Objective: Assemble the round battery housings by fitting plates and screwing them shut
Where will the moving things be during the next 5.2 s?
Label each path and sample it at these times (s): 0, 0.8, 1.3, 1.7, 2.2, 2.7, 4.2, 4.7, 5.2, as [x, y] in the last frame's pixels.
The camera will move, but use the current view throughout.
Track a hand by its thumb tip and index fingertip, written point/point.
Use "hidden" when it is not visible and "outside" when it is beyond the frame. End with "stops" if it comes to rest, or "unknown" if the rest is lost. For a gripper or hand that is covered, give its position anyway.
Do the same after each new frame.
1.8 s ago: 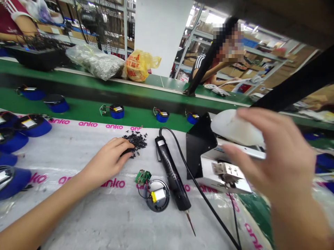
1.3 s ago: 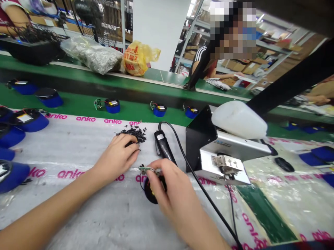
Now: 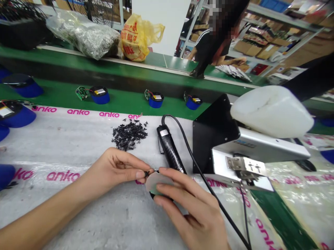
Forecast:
round blue battery housing: [157, 195] [162, 189] [162, 190] [161, 188] [159, 189] [161, 189] [168, 189] [163, 193] [160, 193]
round circuit plate with grey backing: [159, 184] [172, 180] [178, 206] [173, 208] [166, 192] [166, 188] [171, 189] [165, 191] [164, 191]
round black cover: [305, 165] [305, 165] [305, 165] [305, 165] [305, 165] [305, 165] hidden [185, 203] [191, 206]
left hand: [147, 175]/[152, 169] [170, 223]/[163, 158] [163, 204]/[166, 169] [169, 180]/[170, 174] [166, 188]/[170, 173] [164, 184]/[168, 169] [181, 191]/[167, 174] [172, 193]/[161, 179] [170, 193]/[158, 180]
right hand: [161, 197]/[156, 190] [173, 190]/[164, 166] [177, 208]/[178, 189] [175, 214]/[172, 192] [173, 202]/[162, 187] [175, 200]/[161, 187] unknown

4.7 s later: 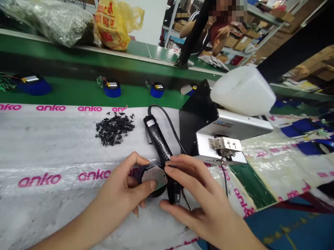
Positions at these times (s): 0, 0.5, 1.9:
round blue battery housing: [152, 180] [150, 181] [145, 177]
round black cover: [174, 186] [176, 187] [145, 176]
left hand: [161, 179]/[150, 168] [159, 179]/[147, 169] [144, 183]/[155, 166]
right hand: [170, 202]/[167, 171] [169, 210]/[177, 164] [149, 187]/[152, 165]

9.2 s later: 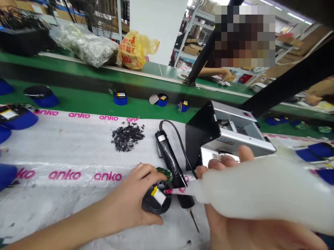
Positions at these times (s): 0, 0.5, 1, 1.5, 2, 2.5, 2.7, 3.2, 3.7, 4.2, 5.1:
white plastic glue bottle: [266, 191] [257, 157] [251, 134] [247, 119] stops
round circuit plate with grey backing: [164, 174] [164, 174] [161, 172] [164, 178] [174, 187] [171, 182] [164, 183] [157, 182] [156, 179] [160, 185] [171, 209]
left hand: [161, 226]/[167, 182] [161, 226]/[168, 183] [154, 170]/[163, 162] [154, 202]/[175, 194] [141, 146]/[143, 148] [135, 144]/[139, 152] [142, 150]/[144, 154] [155, 165]/[156, 167] [152, 166]/[154, 167] [156, 174]/[161, 172] [166, 181]/[166, 180]

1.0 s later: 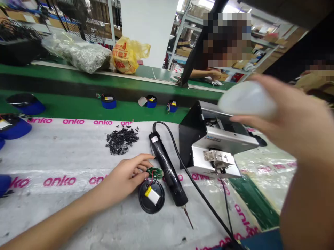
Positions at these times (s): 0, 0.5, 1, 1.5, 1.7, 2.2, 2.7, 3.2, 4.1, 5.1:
white plastic glue bottle: [233, 131] [230, 117] stops
round circuit plate with grey backing: [154, 173] [156, 177] [168, 186] [164, 182] [157, 183] [150, 183] [149, 180] [152, 185] [165, 207] [154, 194]
left hand: [148, 170]/[156, 163] [147, 202]/[165, 192] [134, 149]/[137, 150] [129, 147]/[133, 154] [135, 152]/[138, 156] [146, 165]/[147, 167] [144, 167]/[146, 168] [148, 174]/[153, 172] [158, 180]/[160, 180] [153, 188]/[161, 176]

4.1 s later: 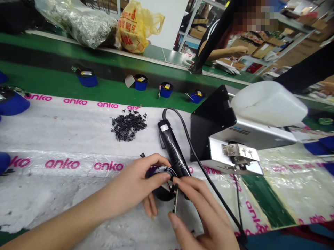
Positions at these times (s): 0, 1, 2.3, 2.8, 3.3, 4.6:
round circuit plate with grey backing: [176, 199] [163, 184] [164, 185] [165, 185] [166, 185] [165, 187]
round black cover: [302, 133] [302, 133] [302, 133] [290, 136] hidden [184, 200]
left hand: [171, 171]/[170, 171] [164, 178]/[171, 166] [175, 181]/[166, 172] unknown
right hand: [179, 206]/[175, 181] [172, 197]/[159, 182] [279, 186]/[261, 171] [291, 127]/[294, 124] unknown

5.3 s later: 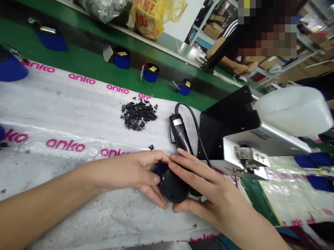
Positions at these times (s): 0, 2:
round blue battery housing: [166, 178] [180, 181]
round black cover: [175, 185] [192, 182]
left hand: [172, 179]/[181, 170] [196, 181]/[185, 166]

